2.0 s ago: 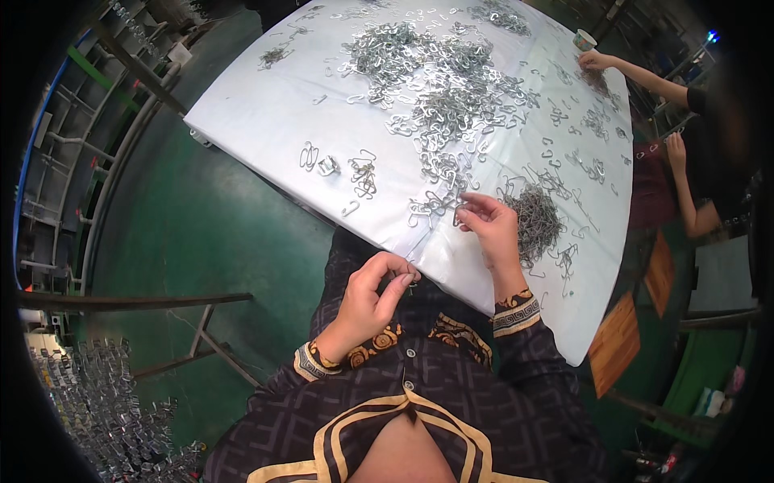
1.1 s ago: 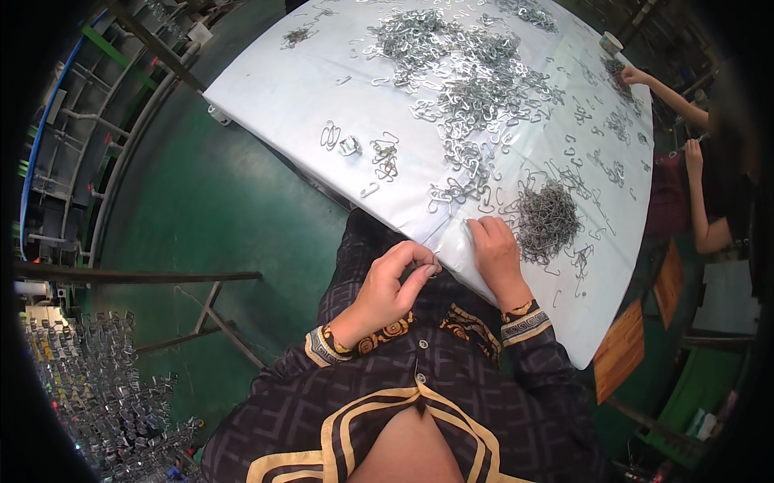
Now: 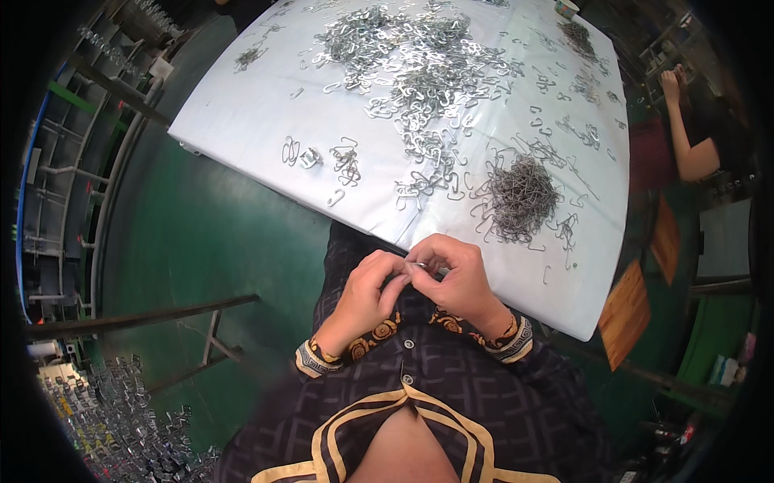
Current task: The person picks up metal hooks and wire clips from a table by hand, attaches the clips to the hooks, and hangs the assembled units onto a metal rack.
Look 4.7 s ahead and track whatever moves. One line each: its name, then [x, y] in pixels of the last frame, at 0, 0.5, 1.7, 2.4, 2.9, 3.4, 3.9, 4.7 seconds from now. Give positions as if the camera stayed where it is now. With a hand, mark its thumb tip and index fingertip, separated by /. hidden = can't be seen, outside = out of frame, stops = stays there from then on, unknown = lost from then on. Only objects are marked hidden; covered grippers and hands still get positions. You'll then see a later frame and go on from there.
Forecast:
chain of linked metal hooks and clips: [409, 269] [415, 273] [411, 284] [417, 279] [414, 269] [384, 260] [363, 254] [411, 264]
flat silver metal hook: [418, 266] [415, 272] [411, 284] [417, 277] [415, 268] [384, 260] [363, 252] hidden
thin wire clip: hidden hidden [452, 203] [431, 211] [408, 262] [382, 255] [359, 245] [408, 263]
flat silver metal hook: hidden hidden hidden hidden hidden hidden [463, 160] [419, 263]
left hand: [404, 278]/[403, 272] [407, 232]/[410, 224] [446, 213]/[448, 212] [429, 217]/[425, 214] [404, 268]/[401, 263] [373, 256]/[374, 251] [352, 246]/[351, 242] [404, 267]/[409, 260]
right hand: [409, 266]/[414, 264] [407, 277]/[420, 272] [403, 289]/[416, 284] [409, 284]/[420, 280] [406, 274]/[415, 270] [443, 217]/[449, 206] [462, 163]/[466, 161] [426, 267]/[427, 261]

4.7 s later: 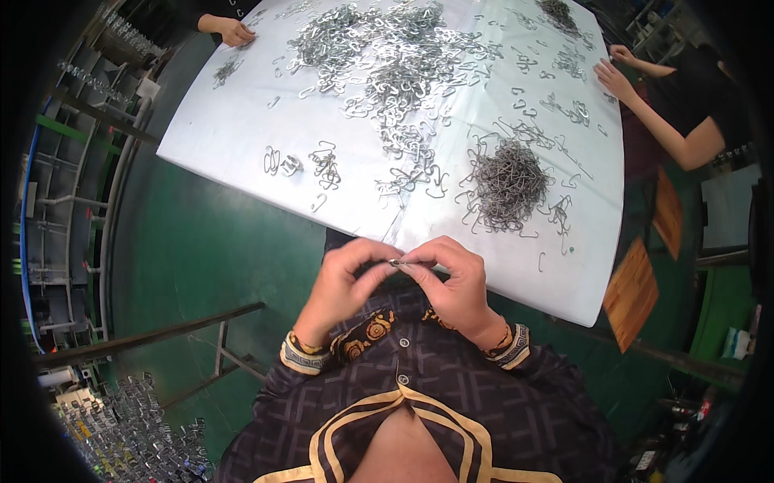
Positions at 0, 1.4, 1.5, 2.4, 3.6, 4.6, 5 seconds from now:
chain of linked metal hooks and clips: [393, 263] [406, 251] [406, 248] [333, 217] outside outside outside
flat silver metal hook: [400, 262] [400, 246] [402, 243] hidden hidden hidden hidden
thin wire clip: hidden [381, 223] [387, 239] [145, 260] hidden hidden hidden
left hand: [388, 266]/[392, 259] [384, 236]/[382, 234] [383, 245]/[380, 242] [163, 273]/[156, 273] unknown
right hand: [408, 265]/[408, 260] [408, 255]/[413, 249] [407, 255]/[411, 249] [393, 209]/[391, 182] unknown

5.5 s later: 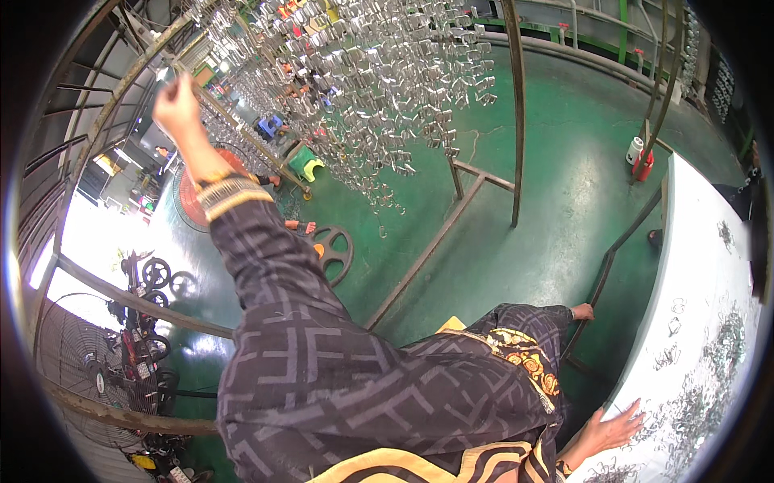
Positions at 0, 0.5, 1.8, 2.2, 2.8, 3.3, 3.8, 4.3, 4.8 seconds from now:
wide shiny metal piece: hidden hidden hidden [384, 206] [387, 214] [387, 221] [507, 301] [578, 407] [590, 417]
silver hook with wire clip: hidden hidden [388, 206] [391, 209] [390, 219] [387, 227] [501, 305] [570, 406] [581, 417]
left hand: [185, 75]/[183, 79] [357, 220]/[354, 216] [387, 212]/[376, 204] [387, 209]/[380, 202] [383, 210]/[382, 209] [386, 214]/[386, 214] [512, 298]/[510, 296] [587, 409]/[588, 407] [595, 418]/[601, 414]
right hand: [610, 408]/[641, 402] [608, 403]/[642, 403] [604, 415]/[641, 404] [604, 416]/[642, 403] [605, 414]/[643, 403] [607, 414]/[643, 403] [580, 368]/[596, 352] [578, 407]/[598, 393] [588, 419]/[598, 412]

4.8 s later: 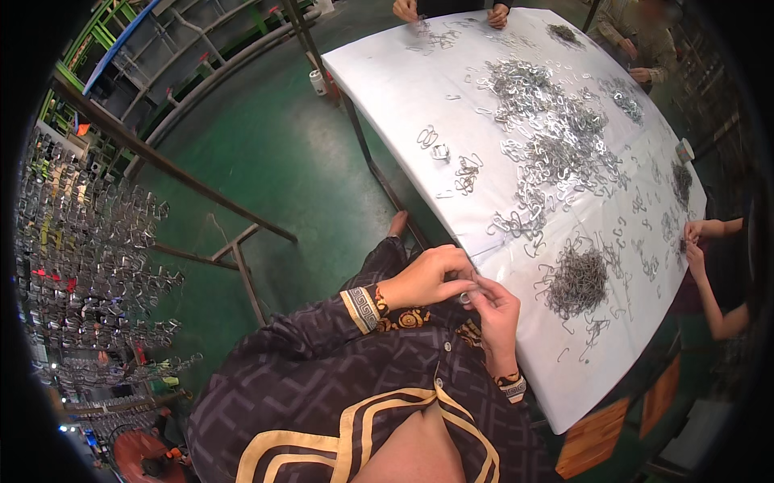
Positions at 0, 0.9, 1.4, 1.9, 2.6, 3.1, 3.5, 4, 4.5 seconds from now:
wide shiny metal piece: [468, 290] [269, 146] [215, 142] [214, 138] [157, 184] [144, 233] [141, 257] [96, 285] [89, 308]
silver hook with wire clip: [464, 297] [397, 220] [309, 147] [273, 92] hidden hidden [131, 208] [112, 239] [100, 264]
left hand: [470, 287]/[471, 278] [317, 174]/[316, 168] [244, 171]/[243, 166] [230, 159]/[230, 157] [169, 196]/[168, 198] [160, 245]/[159, 247] [156, 266]/[158, 268] [105, 290]/[105, 292] [98, 311]/[98, 313]
right hand: [471, 290]/[472, 275] [391, 210]/[392, 206] [303, 141]/[302, 140] [268, 88]/[268, 90] [231, 100]/[232, 100] [180, 150]/[180, 151] [129, 207]/[129, 209] [134, 206]/[137, 205] [98, 264]/[98, 265]

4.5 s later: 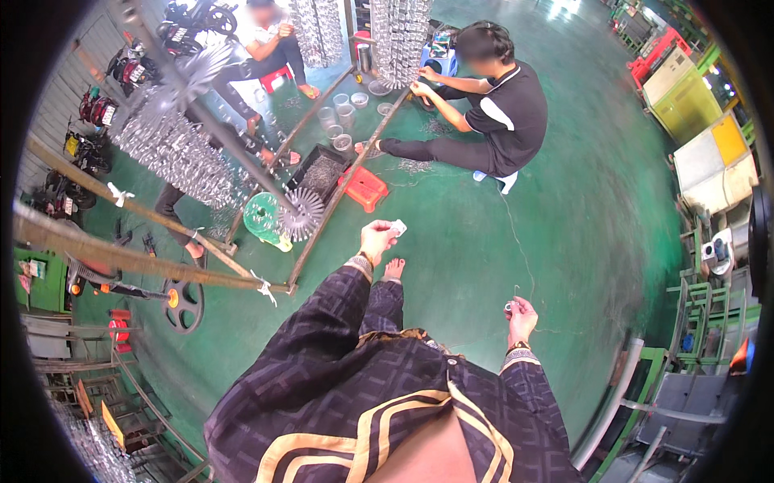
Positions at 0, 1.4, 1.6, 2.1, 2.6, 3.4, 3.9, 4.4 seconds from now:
wide shiny metal piece: [398, 228] [458, 100] [462, 100] [457, 98] [460, 99] [462, 90] hidden hidden
silver hook with wire clip: [509, 305] hidden hidden hidden [555, 212] [483, 185] [378, 340] [302, 448]
left hand: [396, 230]/[392, 226] [455, 117]/[451, 117] [457, 117]/[453, 117] [453, 114]/[448, 116] [453, 116]/[449, 116] [406, 279]/[401, 281] [375, 349]/[366, 348] [302, 452]/[302, 451]
right hand: [509, 306]/[512, 300] [558, 219]/[556, 220] [562, 229]/[560, 230] [558, 212]/[558, 213] [555, 209]/[553, 208] [479, 181]/[476, 181] [373, 342]/[367, 346] [302, 451]/[295, 452]

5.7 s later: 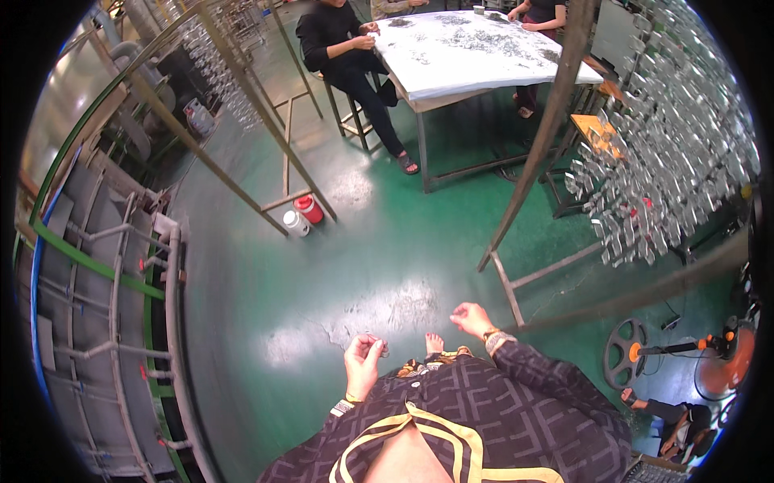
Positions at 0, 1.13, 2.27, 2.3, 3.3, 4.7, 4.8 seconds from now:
silver hook with wire clip: [382, 350] [470, 92] hidden hidden [504, 71] [494, 32] hidden
left hand: [377, 340]/[374, 340] [473, 93]/[470, 91] [489, 80]/[489, 78] [489, 80]/[488, 78] [508, 74]/[505, 73] [497, 33]/[493, 35] [497, 31]/[495, 33]
right hand: [451, 318]/[455, 314] [497, 190]/[499, 194] [551, 70]/[552, 61] [550, 71]/[551, 62] [547, 73]/[541, 63] stops

